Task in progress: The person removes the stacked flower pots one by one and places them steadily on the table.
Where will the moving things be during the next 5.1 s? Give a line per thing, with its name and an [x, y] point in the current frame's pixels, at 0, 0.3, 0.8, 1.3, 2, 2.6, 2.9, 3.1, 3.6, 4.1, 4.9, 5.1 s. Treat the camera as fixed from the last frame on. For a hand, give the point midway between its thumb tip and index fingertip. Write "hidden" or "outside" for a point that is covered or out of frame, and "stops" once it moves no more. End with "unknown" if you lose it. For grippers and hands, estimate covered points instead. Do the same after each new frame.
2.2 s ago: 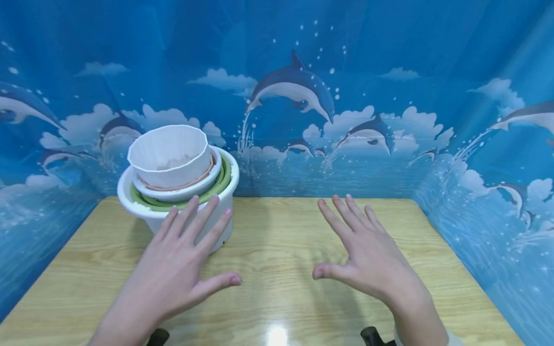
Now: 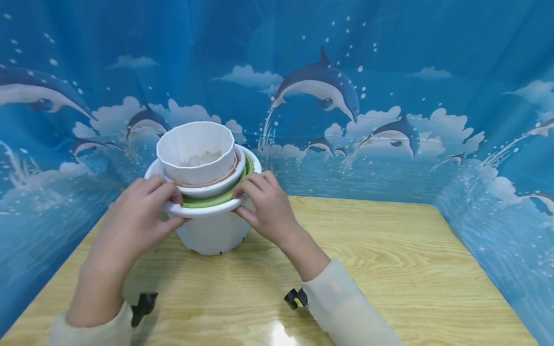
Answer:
small white faceted flower pot: [197, 154] [199, 155] [210, 158] [223, 161] [238, 165] [251, 170] [257, 174] [260, 176] [266, 179] [273, 184] [281, 189] [282, 190]
peach faceted flower pot: [201, 184] [203, 186] [213, 189] [226, 193] [242, 198] [256, 205] [262, 209] [265, 212] [272, 216] [280, 223] [290, 229] [294, 230]
large white pot with nested green and white pots: [206, 205] [208, 206] [217, 209] [229, 212] [243, 216] [256, 221] [261, 225] [264, 228] [269, 231] [275, 237] [282, 242] [281, 242]
left hand: [182, 213] [183, 214] [191, 216] [202, 220] [214, 226] [224, 231] [229, 235] [231, 238] [235, 242] [241, 248] [247, 254] [247, 255]
right hand: [232, 201] [235, 202] [243, 206] [254, 212] [270, 219] [280, 231] [285, 238] [288, 240] [294, 245] [299, 254] [304, 267] [302, 248]

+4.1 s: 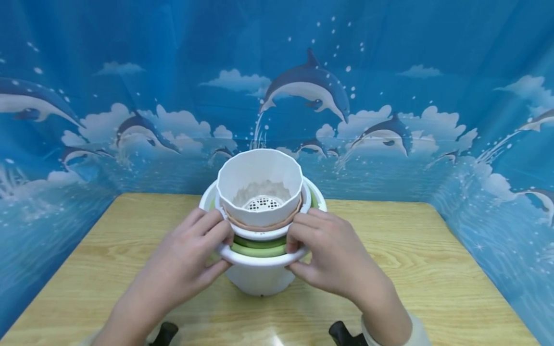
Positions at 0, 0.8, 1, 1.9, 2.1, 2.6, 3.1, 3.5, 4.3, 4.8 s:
small white faceted flower pot: [260, 187] [267, 193] [268, 193] [267, 194] [266, 194] [267, 194] [268, 195] [274, 193] [278, 187] [287, 180]
peach faceted flower pot: [261, 228] [268, 234] stops
left hand: [229, 253] [236, 259] [235, 260] [238, 264] stops
right hand: [288, 258] [293, 271] [290, 252] [280, 221] [282, 222] [280, 223] [284, 224] [288, 219] [293, 218] [304, 216]

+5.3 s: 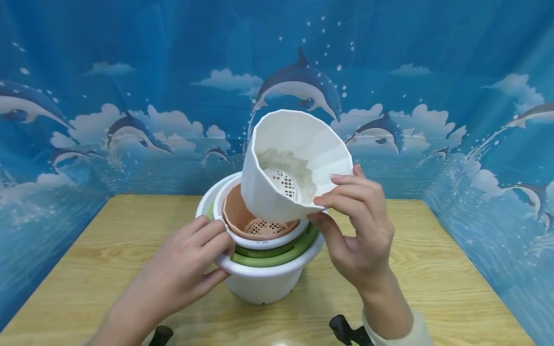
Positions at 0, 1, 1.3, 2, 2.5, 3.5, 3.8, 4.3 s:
small white faceted flower pot: [293, 167] [326, 158] [337, 159] [349, 157] [357, 162] [359, 176] [359, 181] [359, 189]
right hand: [315, 209] [344, 202] [353, 201] [359, 190] [359, 185] [353, 185] stops

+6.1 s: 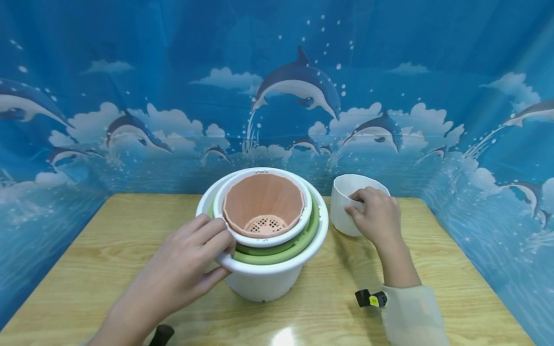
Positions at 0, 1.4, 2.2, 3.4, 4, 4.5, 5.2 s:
small white faceted flower pot: [358, 205] [369, 204] [380, 203] [386, 202] stops
right hand: [348, 204] [358, 208] [367, 205] [325, 194] [274, 238] [268, 238] [271, 235]

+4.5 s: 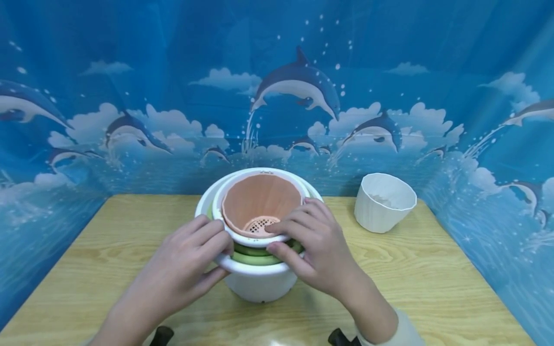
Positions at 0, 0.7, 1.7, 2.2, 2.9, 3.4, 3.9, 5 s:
peach faceted flower pot: [262, 206] [262, 206] [265, 194] [267, 192] [269, 190] [310, 166] [356, 153] [340, 183]
right hand: [267, 238] [270, 236] [279, 230] [284, 225] [291, 225] [347, 206] [374, 183] [343, 189]

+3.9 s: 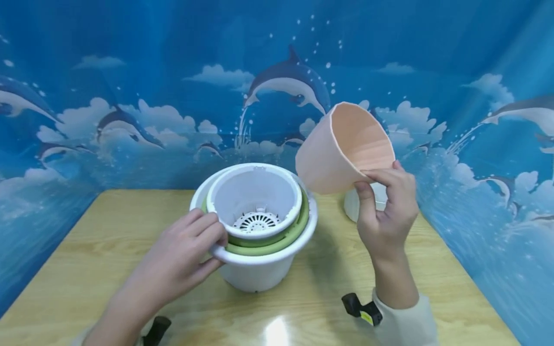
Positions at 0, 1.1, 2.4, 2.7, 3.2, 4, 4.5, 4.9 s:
small white faceted flower pot: [368, 199] [368, 199] [368, 199] [368, 199] [368, 199] [382, 194] [388, 195] [393, 196]
peach faceted flower pot: [345, 150] [330, 179] [325, 194] [324, 195] [324, 195] [331, 193] [337, 193] [342, 193]
right hand: [360, 178] [333, 184] [324, 193] [323, 195] [322, 201] [329, 201] [335, 200] [339, 198]

